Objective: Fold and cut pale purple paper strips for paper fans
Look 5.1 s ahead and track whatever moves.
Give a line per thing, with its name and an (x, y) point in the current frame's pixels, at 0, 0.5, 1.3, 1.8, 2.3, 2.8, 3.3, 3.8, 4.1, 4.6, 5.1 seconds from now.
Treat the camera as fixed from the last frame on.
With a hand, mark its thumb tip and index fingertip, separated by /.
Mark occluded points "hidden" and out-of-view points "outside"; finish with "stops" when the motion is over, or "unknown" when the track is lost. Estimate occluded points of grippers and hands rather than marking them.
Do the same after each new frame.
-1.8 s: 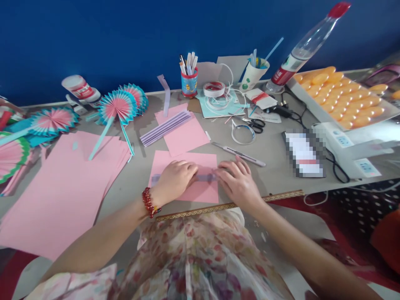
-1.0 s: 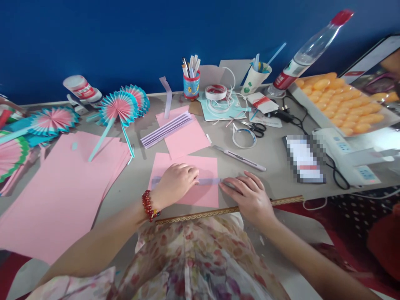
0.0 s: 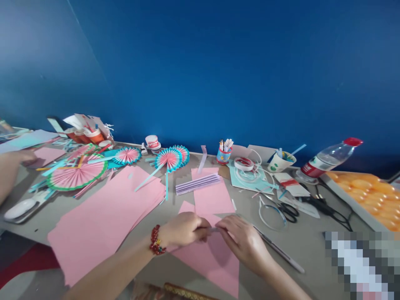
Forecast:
pale purple paper strip: (203, 231) (205, 228) (203, 230) (191, 215) (190, 220) stops
silver craft knife: (275, 247) (275, 247) (275, 247) (275, 247) (261, 230) (238, 234) (237, 236) (237, 235) (237, 235) (236, 235) (233, 235)
left hand: (213, 233)/(209, 241) (219, 231)/(214, 240) (206, 229)/(203, 239) (193, 219)/(193, 219) (192, 234)/(195, 239) (208, 256)/(213, 224) (211, 270)/(213, 222) (212, 274)/(218, 227) stops
right hand: (223, 228)/(216, 229) (214, 224)/(218, 229) (221, 217)/(222, 221) (268, 213)/(264, 209) (261, 233)/(259, 230) (243, 238)/(234, 228) (242, 240)/(232, 231) (244, 241)/(231, 232) (244, 241)/(232, 234) stops

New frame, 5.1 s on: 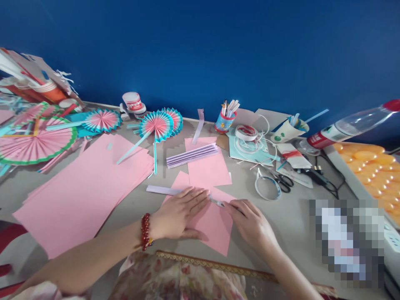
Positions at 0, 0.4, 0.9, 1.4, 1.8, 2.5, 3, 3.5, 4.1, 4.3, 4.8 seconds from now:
silver craft knife: (228, 208) (228, 210) (224, 209) (224, 211) (220, 209) (217, 208) (215, 209) stops
right hand: (237, 213)/(223, 206) (232, 213)/(221, 206) (230, 212)/(219, 205) (228, 213)/(219, 207) (224, 211)/(214, 205) (222, 210)/(211, 204) (218, 211)/(208, 206) (216, 209)/(206, 205) (218, 209)/(208, 204) (215, 208)/(206, 204) (214, 210)/(203, 204)

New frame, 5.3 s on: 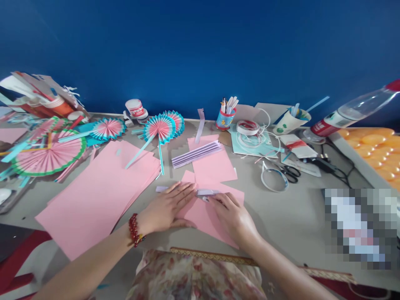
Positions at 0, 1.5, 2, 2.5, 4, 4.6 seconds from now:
silver craft knife: (217, 203) (211, 200) (209, 200) (208, 202) (202, 199) (200, 199)
left hand: (193, 228)/(199, 191) (181, 223)/(186, 189) (181, 224)/(188, 191) unknown
right hand: (217, 206)/(208, 200) (212, 204)/(205, 205) (212, 203)/(200, 199) (210, 204)/(199, 199) (203, 202)/(196, 197) (203, 203)/(195, 198)

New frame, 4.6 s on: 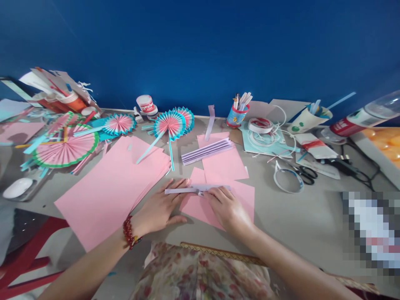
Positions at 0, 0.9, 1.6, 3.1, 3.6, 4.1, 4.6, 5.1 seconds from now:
left hand: (189, 222)/(194, 188) (187, 222)/(192, 188) (183, 219)/(187, 187) (178, 218)/(180, 187) (178, 218)/(181, 187) (177, 216)/(179, 186) stops
right hand: (214, 200)/(205, 195) (212, 201)/(202, 196) (209, 199)/(201, 196) (203, 199)/(196, 196) (203, 199)/(196, 196) (205, 199)/(196, 195) (221, 201)/(212, 199) (209, 196)/(203, 195)

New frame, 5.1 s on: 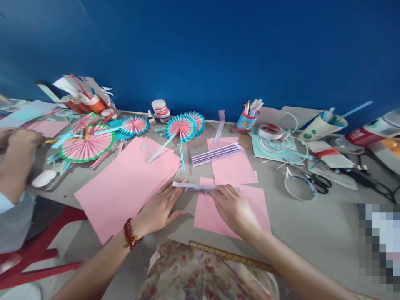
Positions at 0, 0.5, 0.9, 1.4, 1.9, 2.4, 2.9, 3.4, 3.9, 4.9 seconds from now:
pale purple paper strip: (203, 187) (199, 187) (198, 189) (197, 189) stops
silver craft knife: (214, 195) (204, 196) (204, 196) (205, 196) (205, 196) (204, 195) (204, 195) (202, 196) stops
left hand: (185, 212)/(186, 184) (179, 205)/(182, 182) (172, 204)/(180, 185) (173, 207)/(181, 187) (179, 210)/(186, 190) (181, 212)/(186, 189) (179, 211)/(185, 189) (179, 210)/(185, 190) (177, 209)/(181, 188) (176, 207)/(182, 187)
right hand: (217, 197)/(212, 197) (205, 197)/(198, 197) (205, 196)/(199, 198) (206, 196)/(197, 194) (206, 195)/(197, 194) (204, 193)/(196, 192) (204, 195)/(196, 193) stops

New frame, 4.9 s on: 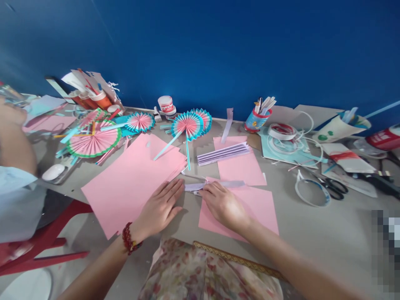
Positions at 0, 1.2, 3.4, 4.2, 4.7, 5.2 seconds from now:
pale purple paper strip: (201, 187) (200, 187) (213, 187) (215, 190) (219, 197) (224, 198)
silver craft knife: (206, 196) (206, 196) (272, 209) (284, 203) stops
right hand: (208, 196)/(200, 195) (206, 196)/(198, 196) (278, 213)/(273, 207) (289, 209)/(281, 202) (286, 209)/(280, 201) (285, 208)/(279, 201)

